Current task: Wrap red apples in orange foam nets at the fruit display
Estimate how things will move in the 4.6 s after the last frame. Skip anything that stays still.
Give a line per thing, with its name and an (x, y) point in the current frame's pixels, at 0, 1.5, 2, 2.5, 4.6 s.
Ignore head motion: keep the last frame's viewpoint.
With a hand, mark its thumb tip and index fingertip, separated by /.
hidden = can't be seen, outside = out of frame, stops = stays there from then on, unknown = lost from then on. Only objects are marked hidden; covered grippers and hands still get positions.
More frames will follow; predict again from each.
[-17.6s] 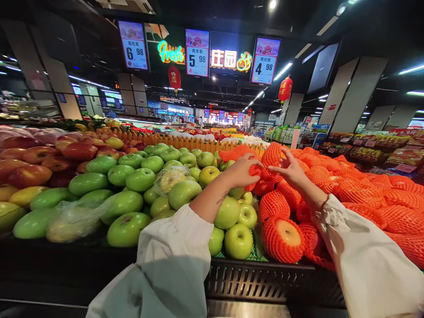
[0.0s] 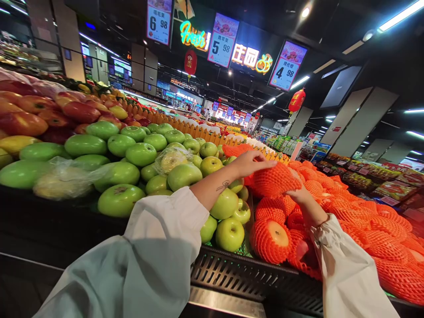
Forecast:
red apple: (273, 180) (312, 163) (307, 170) (301, 179) (301, 179)
orange foam net: (275, 179) (312, 160) (307, 168) (301, 177) (301, 177)
left hand: (273, 164)/(267, 165) (265, 165)/(259, 164) (263, 168)/(259, 168) (263, 169)/(258, 170) (262, 170)/(258, 173)
right hand: (279, 191)/(274, 170) (314, 162)/(320, 161) unknown

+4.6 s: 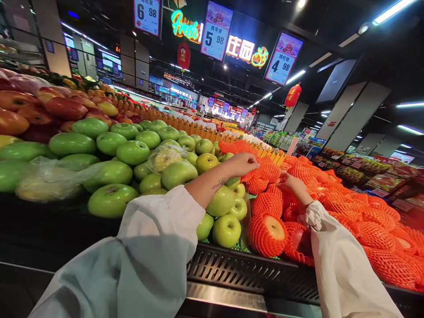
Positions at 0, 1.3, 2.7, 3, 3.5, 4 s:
pale red apple: (283, 180) (299, 159) (259, 184) (260, 182) (254, 185) (254, 187)
orange foam net: (264, 170) (257, 168) (261, 154) (260, 156) (260, 160) (270, 163)
left hand: (259, 166)/(255, 169) (254, 173)/(245, 177) (259, 146)/(253, 155) (251, 159)/(251, 150) (252, 161)/(252, 153) (253, 170)/(261, 153)
right hand: (276, 185)/(281, 178) (289, 160)/(306, 156) (261, 192)/(260, 176) (261, 191)/(260, 172) (259, 189)/(254, 175) (277, 168)/(272, 160)

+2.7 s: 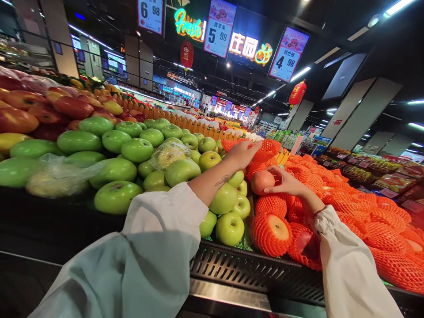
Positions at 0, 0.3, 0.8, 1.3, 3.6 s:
orange foam net: (264, 151) (263, 153) (263, 157) (273, 160) (283, 171)
left hand: (263, 143)/(257, 153) (254, 157)/(254, 148) (255, 159)/(255, 151) (257, 167)/(264, 150) (265, 168)/(263, 158)
right hand: (264, 190)/(263, 174) (264, 189)/(264, 170) (262, 187)/(257, 173) (281, 166)/(275, 157) unknown

